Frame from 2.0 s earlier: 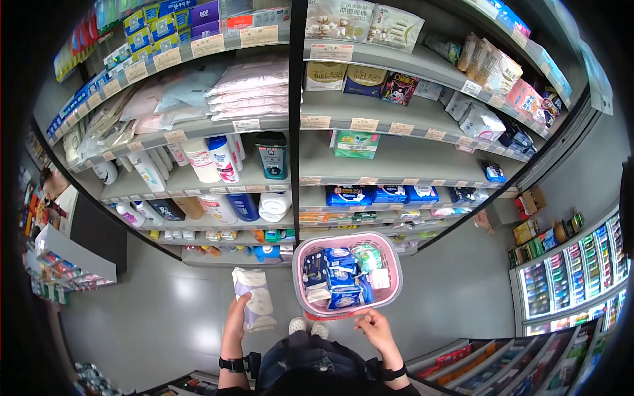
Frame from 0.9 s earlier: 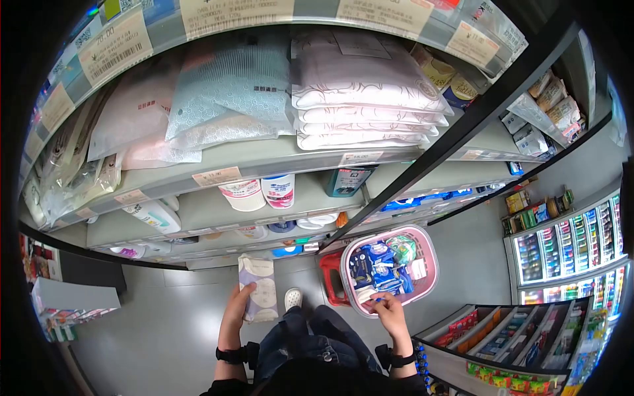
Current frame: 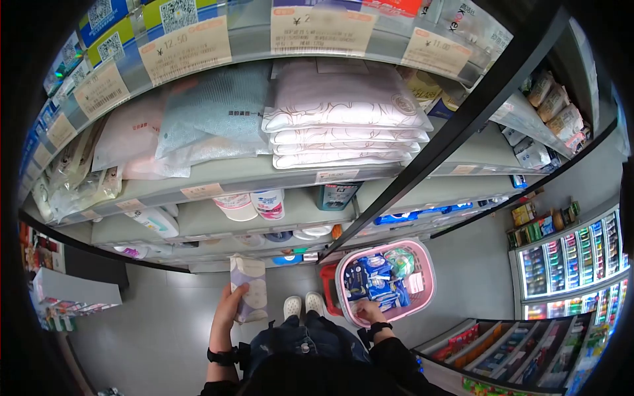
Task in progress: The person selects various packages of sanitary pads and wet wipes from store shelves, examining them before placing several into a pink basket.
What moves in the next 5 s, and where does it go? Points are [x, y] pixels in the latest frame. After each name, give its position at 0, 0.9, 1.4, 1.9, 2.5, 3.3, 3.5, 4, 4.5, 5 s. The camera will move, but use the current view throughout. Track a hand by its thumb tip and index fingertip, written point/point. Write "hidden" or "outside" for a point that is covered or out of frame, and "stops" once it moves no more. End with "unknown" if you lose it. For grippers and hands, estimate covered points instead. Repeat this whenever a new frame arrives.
white and lavender pad pack: [250, 288] [274, 284] [263, 293] [251, 300] [363, 274] [380, 195] [371, 194] [368, 188] [373, 180] [373, 180]
white and lavender pad pack: [359, 308] [410, 278] [411, 194] hidden hidden hidden hidden hidden hidden hidden
left hand: [245, 285]/[248, 280] [272, 282]/[273, 273] [260, 294]/[261, 281] [247, 302]/[246, 287] [333, 304]/[339, 284] [271, 315]/[272, 305] [262, 315]/[262, 305] [258, 317]/[257, 307] [256, 311]/[257, 304] [267, 304]/[265, 301]
right hand: [358, 299]/[357, 302] [420, 290]/[428, 278] [402, 200]/[417, 186] [406, 199]/[419, 192] [369, 309]/[388, 285] [383, 204]/[400, 182] [373, 191]/[391, 173] [368, 182]/[385, 173] [404, 240]/[407, 237] [382, 303]/[383, 300]

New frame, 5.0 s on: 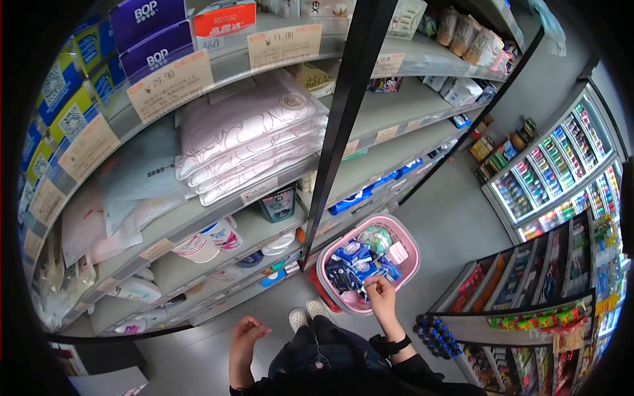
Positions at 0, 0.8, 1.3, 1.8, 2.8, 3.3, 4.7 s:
left hand: [261, 327]/[257, 325] [268, 330]/[266, 327] [258, 332]/[256, 330] [267, 326]/[265, 323] [413, 326]/[413, 324] [435, 325]/[434, 323] [387, 329]/[386, 328]
right hand: [367, 285]/[366, 282] [371, 308]/[370, 305] [361, 304]/[359, 299] [365, 306]/[364, 301] [463, 305]/[462, 301] [472, 305]/[470, 302] [442, 309]/[440, 304]

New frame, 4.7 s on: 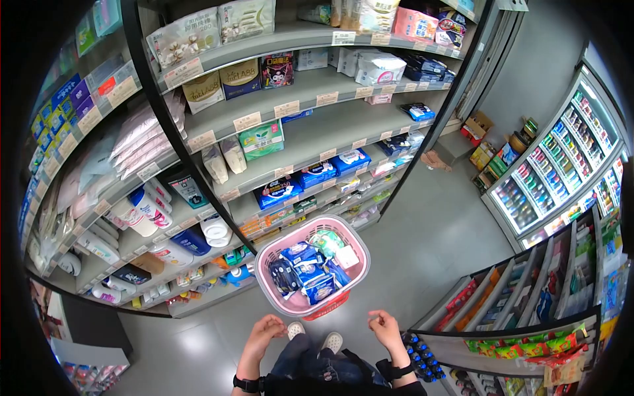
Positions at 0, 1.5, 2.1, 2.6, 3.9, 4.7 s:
left hand: [281, 325]/[281, 323] [330, 292]/[330, 290] [318, 292]/[319, 290] [344, 262]/[344, 259] [320, 269]/[297, 275] [318, 269]/[306, 274]
right hand: [370, 320]/[370, 315] [409, 257]/[406, 253] [404, 262]/[401, 257] [422, 227]/[419, 224] [420, 196]/[417, 193] [411, 196]/[408, 193]

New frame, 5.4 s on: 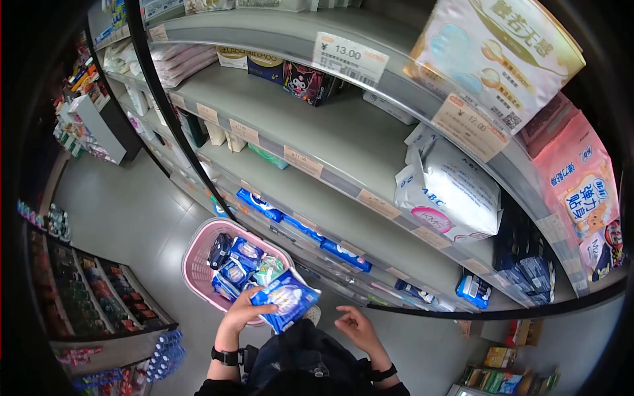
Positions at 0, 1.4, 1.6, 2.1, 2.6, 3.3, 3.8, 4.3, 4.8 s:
blue sanitary pad pack: [286, 300] [234, 270] [274, 232] hidden hidden hidden hidden hidden hidden
blue sanitary pad pack: [247, 251] [247, 251] [247, 251] [247, 251] [247, 251] [244, 252] [246, 250] [194, 275] [188, 303]
blue sanitary pad pack: hidden hidden hidden hidden hidden hidden [240, 263] [178, 287] [162, 269]
left hand: [276, 309]/[272, 294] [171, 322]/[169, 304] [170, 318]/[169, 301] [178, 316]/[176, 300] [189, 304]/[180, 293] [205, 311]/[202, 309] [173, 332]/[174, 327] [166, 285]/[184, 282] [159, 285]/[174, 276]
right hand: [337, 323]/[338, 309] [255, 286]/[266, 269] [301, 249]/[315, 233] [377, 167]/[383, 160] [354, 179]/[360, 168] [241, 268]/[246, 248] [246, 263]/[250, 243] [208, 296]/[198, 270] [183, 320]/[193, 265]

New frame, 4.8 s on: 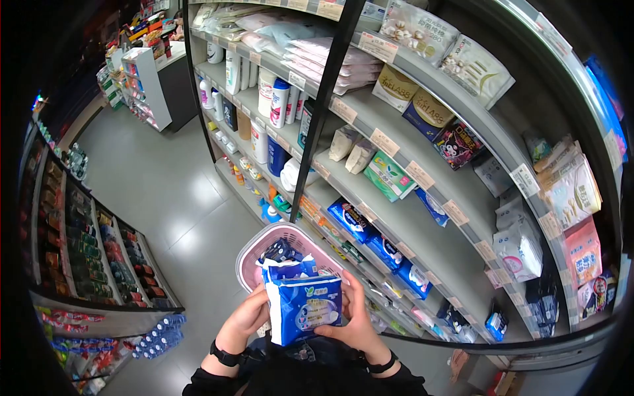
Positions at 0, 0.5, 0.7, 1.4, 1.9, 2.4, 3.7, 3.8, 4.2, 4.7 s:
blue sanitary pad pack: [309, 309] [321, 304] [328, 295] [410, 248] [429, 208] [430, 210] hidden hidden hidden hidden
blue sanitary pad pack: [287, 271] [272, 297] [272, 297] [279, 302] [278, 304] [285, 297] [430, 214] stops
left hand: [272, 286]/[287, 279] [268, 302]/[275, 279] [269, 305]/[273, 277] [272, 309]/[270, 281] [273, 310]/[271, 284] [280, 306]/[279, 281] [271, 312]/[274, 299] [268, 308]/[272, 297] [266, 295]/[270, 286] [275, 294]/[276, 270]
right hand: [316, 326]/[343, 274] [340, 309]/[347, 287] [350, 304]/[359, 283] [414, 262]/[430, 246] [439, 214]/[449, 205] [352, 285]/[355, 261] [440, 221]/[452, 216] [440, 220]/[452, 216] [450, 234]/[456, 230] [385, 300]/[386, 294]

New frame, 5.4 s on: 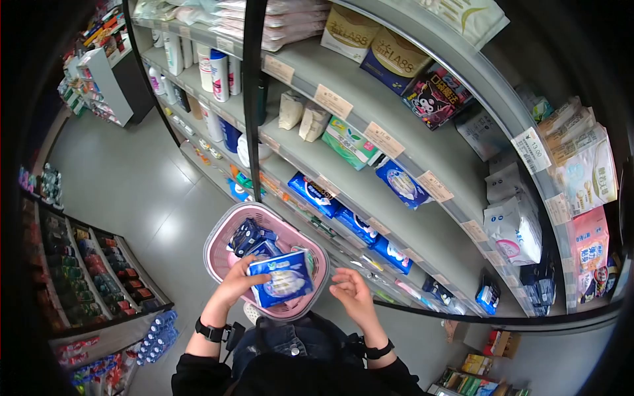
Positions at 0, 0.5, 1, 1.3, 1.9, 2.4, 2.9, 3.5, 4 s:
blue sanitary pad pack: [281, 278] [312, 273] [403, 185] [400, 188] [400, 188] [400, 188] [400, 188] hidden hidden
blue sanitary pad pack: [263, 250] [263, 250] [263, 250] [263, 250] [263, 261] [268, 260] [316, 263] [400, 199] [399, 201]
left hand: [270, 278]/[267, 265] [265, 298]/[262, 278] [232, 305]/[230, 293] [223, 301]/[221, 291] [256, 268]/[240, 261] [258, 263]/[251, 254] [274, 282]/[272, 258] [250, 281]/[249, 268] [273, 289]/[282, 278]
right hand: [334, 288]/[337, 272] [330, 285]/[339, 254] [407, 205]/[430, 196] [412, 221]/[433, 216] [364, 278]/[368, 271] [355, 278]/[359, 269] [334, 276]/[346, 247] [405, 219]/[431, 211] [404, 224]/[427, 222]

